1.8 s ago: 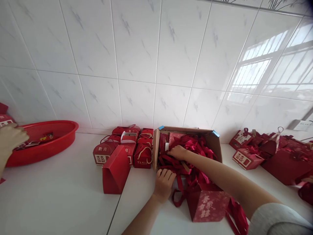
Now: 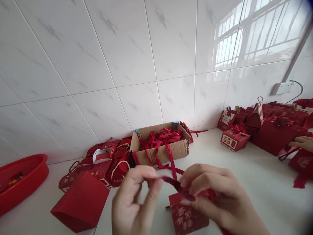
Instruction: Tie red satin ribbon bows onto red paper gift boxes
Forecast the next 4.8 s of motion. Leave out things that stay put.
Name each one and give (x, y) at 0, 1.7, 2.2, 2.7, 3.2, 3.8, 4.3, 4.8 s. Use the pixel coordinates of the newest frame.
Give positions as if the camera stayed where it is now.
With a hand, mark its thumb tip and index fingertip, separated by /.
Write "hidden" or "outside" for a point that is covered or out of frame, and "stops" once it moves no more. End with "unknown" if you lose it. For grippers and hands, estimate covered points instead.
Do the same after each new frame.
red gift box with floral print and characters: (188, 214) (188, 214) (188, 214) (188, 214) (184, 190) (172, 177) (176, 179) (182, 178)
short red ribbon strap with gold fastener: (174, 183) hidden hidden (195, 200) (255, 190) (196, 174) (201, 172) (182, 166)
right hand: (186, 198)/(193, 205) outside/(187, 209) (188, 215)/(184, 206) (201, 201)/(196, 186) (254, 197)/(256, 184) (196, 174)/(196, 172) (203, 177)/(202, 179) (186, 169)/(182, 170)

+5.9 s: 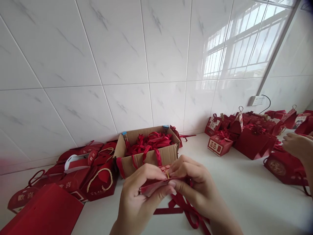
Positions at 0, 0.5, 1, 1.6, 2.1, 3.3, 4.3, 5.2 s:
red gift box with floral print and characters: (160, 181) (153, 177) (149, 176) (165, 184) (161, 184) (162, 186) (155, 187) (156, 183)
short red ribbon strap with gold fastener: (176, 179) (179, 188) (164, 176) (212, 173) (197, 193) (194, 201) (183, 225) (184, 214)
left hand: (171, 185)/(165, 183) (164, 197)/(173, 200) (149, 186)/(143, 184) (171, 196)/(176, 202) (172, 204)/(179, 210) (170, 200)/(174, 203) (167, 216)/(163, 233) (165, 197)/(151, 194)
right hand: (169, 183)/(177, 190) (173, 207)/(180, 194) (176, 185)/(175, 171) (215, 177)/(242, 169) (190, 185)/(183, 183) (187, 199)/(177, 202) outside/(166, 219) (176, 203)/(160, 209)

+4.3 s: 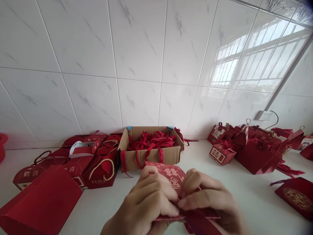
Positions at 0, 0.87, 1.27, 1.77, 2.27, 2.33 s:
red gift box with floral print and characters: (169, 181) (173, 177) (180, 180) (183, 201) (201, 196) (204, 194)
short red ribbon strap with gold fastener: (198, 221) (202, 211) (197, 197) (190, 179) (204, 174) (206, 171)
left hand: (180, 210)/(177, 225) (175, 193)/(165, 187) unknown
right hand: outside/(182, 212) (187, 200)/(173, 203) (192, 191)/(176, 192) (175, 195)/(176, 181) (196, 182)/(196, 182) (199, 174)/(200, 176)

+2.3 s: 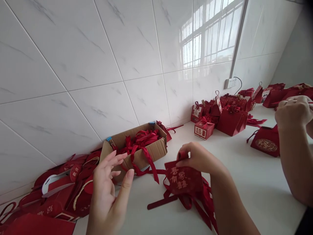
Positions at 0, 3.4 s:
red gift box with floral print and characters: (183, 178) (186, 132)
short red ribbon strap with gold fastener: (182, 156) (178, 125)
right hand: (178, 161)/(179, 162) (193, 214)/(185, 173)

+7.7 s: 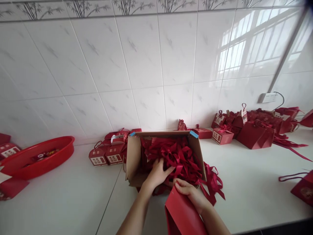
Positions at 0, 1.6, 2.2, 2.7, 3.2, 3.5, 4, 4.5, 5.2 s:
plain red gift box: (183, 214) (186, 217) (181, 203) (180, 201) (178, 195) (176, 182) (178, 163) (173, 161) (171, 157)
cardboard box of red ribbons: (165, 160) (164, 159) (164, 158) (162, 159) (162, 156) (162, 137) stops
short red ribbon strap with gold fastener: hidden hidden hidden (161, 161) (159, 150) (146, 144) (150, 156) (155, 153) (161, 151)
left hand: (173, 167)/(169, 161) (175, 169)/(174, 164) (165, 156)/(163, 157) (162, 151)/(163, 153) (162, 147)/(161, 146) (144, 138)/(145, 137) (149, 151)/(155, 153) unknown
right hand: (174, 184)/(176, 189) (177, 182)/(181, 190) (177, 182)/(180, 187) (175, 181)/(179, 188) (173, 176)/(178, 184) (171, 156)/(172, 161) (174, 144)/(175, 150) (170, 147)/(170, 154) (171, 142)/(170, 146)

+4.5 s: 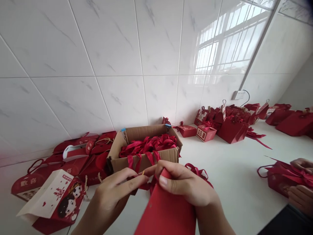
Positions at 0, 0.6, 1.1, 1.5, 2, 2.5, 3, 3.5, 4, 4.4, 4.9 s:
plain red gift box: (167, 209) (162, 202) (159, 204) (164, 178) (156, 188) (149, 194) (149, 188) (146, 199) (144, 194) (143, 184) (149, 192)
short red ribbon strap with gold fastener: (132, 190) (142, 178) (144, 172) (124, 173) (144, 184) (142, 186) (149, 198) (148, 187) (147, 204) (151, 206) (98, 225)
right hand: (159, 179)/(159, 188) (161, 168)/(158, 173) (160, 168)/(159, 173) (162, 156)/(164, 159) (156, 173)/(158, 176) (147, 190)/(154, 182) (153, 190)/(165, 189) (152, 187)/(159, 188) (154, 205)/(160, 204) (165, 197)/(166, 215) (171, 203)/(180, 208)

